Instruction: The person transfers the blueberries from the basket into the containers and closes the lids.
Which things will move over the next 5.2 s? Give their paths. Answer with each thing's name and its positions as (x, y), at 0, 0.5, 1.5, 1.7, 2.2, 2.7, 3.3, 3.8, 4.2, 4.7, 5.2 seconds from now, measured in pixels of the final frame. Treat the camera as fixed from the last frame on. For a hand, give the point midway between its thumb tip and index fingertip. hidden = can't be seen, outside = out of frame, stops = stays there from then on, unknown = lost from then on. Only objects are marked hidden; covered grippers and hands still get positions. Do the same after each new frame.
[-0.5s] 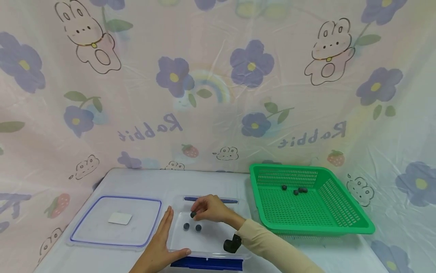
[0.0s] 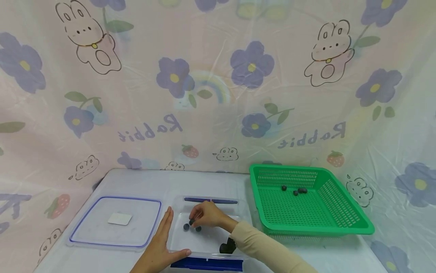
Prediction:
right hand: (193, 225) (193, 227) (193, 217) (196, 213) (205, 203) (223, 189) (261, 163) (279, 161) (284, 166) (288, 176) (289, 186)

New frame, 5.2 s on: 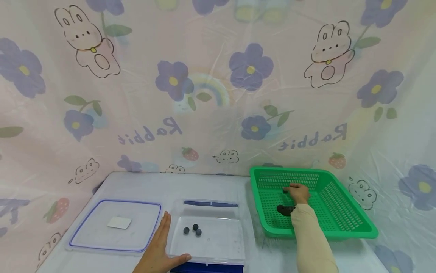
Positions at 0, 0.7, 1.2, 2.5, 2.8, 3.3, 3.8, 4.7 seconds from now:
blueberry: (285, 191) (284, 191) (283, 191) (285, 175) (286, 169) (285, 167) (281, 168) (245, 183)
right hand: (291, 189) (289, 192) (287, 193) (290, 174) (290, 170) (289, 168) (284, 169) (247, 185)

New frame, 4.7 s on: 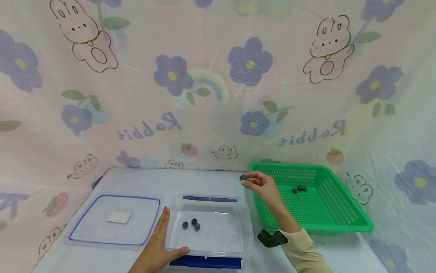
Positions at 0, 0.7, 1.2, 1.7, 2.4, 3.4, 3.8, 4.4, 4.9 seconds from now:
blueberry: (243, 178) (209, 198) (200, 213) (202, 220) (205, 223) (202, 217) stops
right hand: (246, 180) (211, 200) (202, 217) (205, 223) (209, 227) (208, 217) (209, 216) (218, 201) (235, 185)

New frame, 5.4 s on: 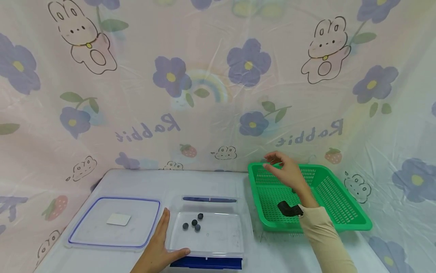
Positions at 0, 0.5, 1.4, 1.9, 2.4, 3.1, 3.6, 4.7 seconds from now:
blueberry: (294, 191) (294, 191) (294, 191) (294, 191) (294, 191) (294, 191) (294, 186) (295, 162)
right hand: (267, 163) (293, 154) (304, 175) (301, 185) (299, 190) (299, 192) (297, 186) (298, 163)

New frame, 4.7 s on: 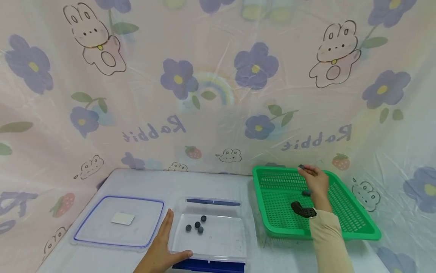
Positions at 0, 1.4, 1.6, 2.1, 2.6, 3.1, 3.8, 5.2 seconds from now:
blueberry: (301, 167) (250, 179) (239, 187) (219, 201) (206, 208) (189, 216) (186, 222) (181, 219)
right hand: (304, 167) (252, 182) (241, 189) (220, 204) (206, 212) (190, 219) (187, 225) (188, 219)

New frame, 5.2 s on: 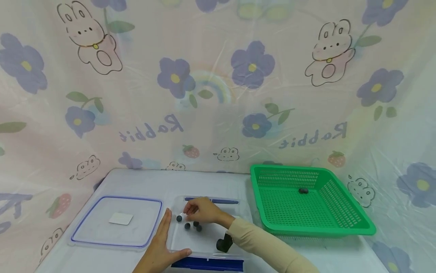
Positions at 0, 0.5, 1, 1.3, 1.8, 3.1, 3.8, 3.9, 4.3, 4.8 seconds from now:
right hand: (187, 218) (192, 213) (217, 194) (239, 181) (277, 165) (310, 175) (309, 186) (308, 186) (306, 189) (305, 189)

